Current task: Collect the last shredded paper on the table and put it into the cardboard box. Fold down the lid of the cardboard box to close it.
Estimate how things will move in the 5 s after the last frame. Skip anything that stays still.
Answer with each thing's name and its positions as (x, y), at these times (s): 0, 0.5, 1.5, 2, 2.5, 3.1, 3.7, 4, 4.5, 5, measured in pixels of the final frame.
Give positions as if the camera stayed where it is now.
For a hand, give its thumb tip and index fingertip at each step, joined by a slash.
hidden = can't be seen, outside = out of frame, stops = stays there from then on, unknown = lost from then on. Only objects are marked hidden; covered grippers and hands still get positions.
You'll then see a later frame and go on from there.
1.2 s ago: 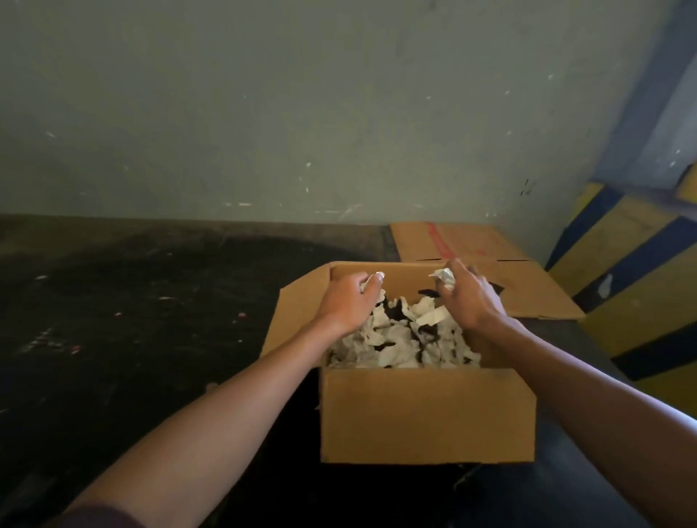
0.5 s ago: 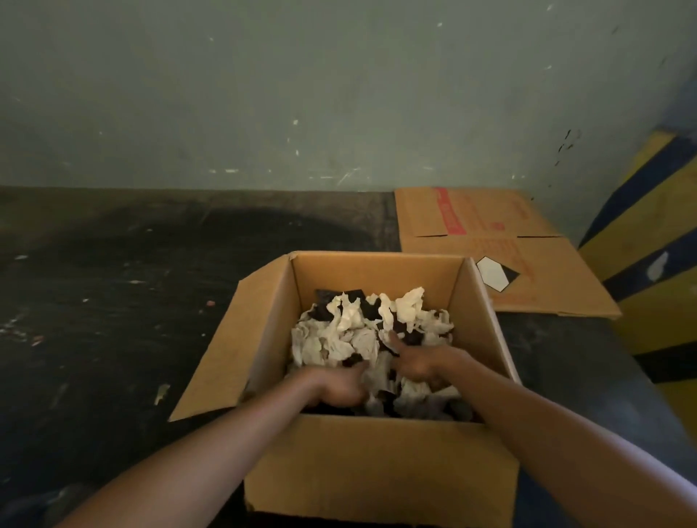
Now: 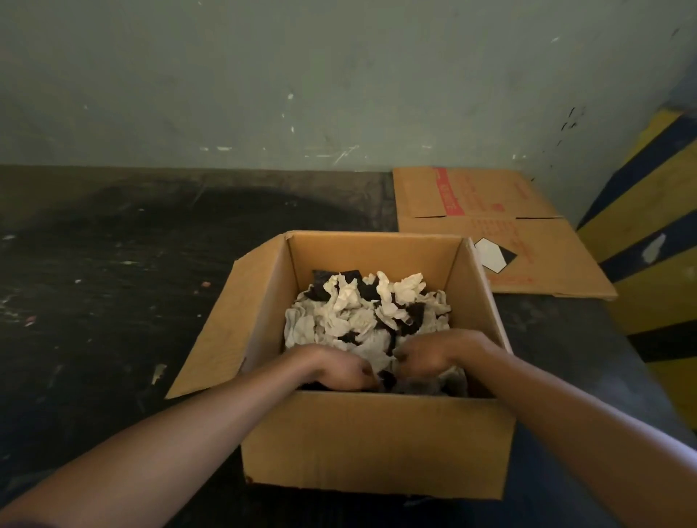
cardboard box with lid flaps: (377, 354) (377, 354) (372, 367) (370, 398) (366, 398) (374, 391) (373, 379) (374, 348) (379, 337) (378, 340)
left hand: (375, 383)/(372, 392) (367, 355)/(362, 344) (361, 400)/(354, 394) (260, 386)/(210, 351) (212, 373)/(153, 370) (303, 387)/(309, 358) (197, 276)/(243, 289) (288, 292)/(270, 271) (302, 282)/(281, 267) (303, 285)/(251, 252)
right hand: (395, 369)/(403, 373) (388, 325)/(395, 301) (561, 396)/(563, 391) (430, 378)/(437, 335) (438, 422)/(421, 376) (506, 443)/(496, 379) (493, 351)/(508, 312) (457, 291)/(486, 258) (444, 220)/(451, 230) (475, 188)/(471, 176)

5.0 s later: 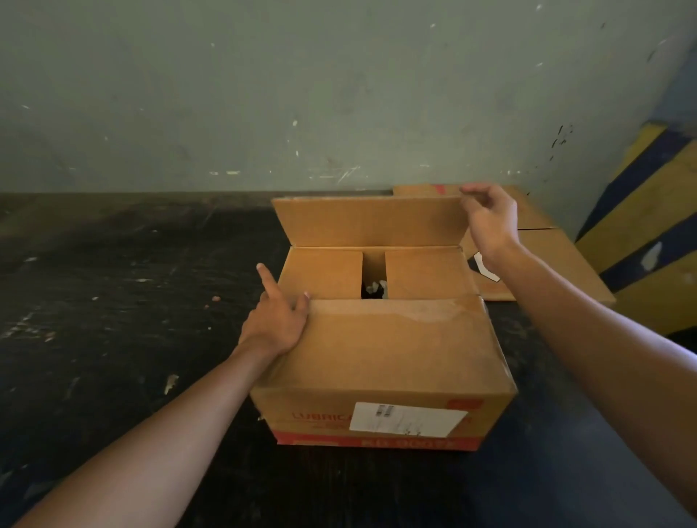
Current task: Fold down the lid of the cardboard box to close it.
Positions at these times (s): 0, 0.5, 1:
left hand: (309, 292)/(261, 263) (292, 299)/(280, 268) (314, 315)/(303, 296)
right hand: (465, 198)/(461, 187) (446, 306)/(446, 282) (429, 314)/(438, 288)

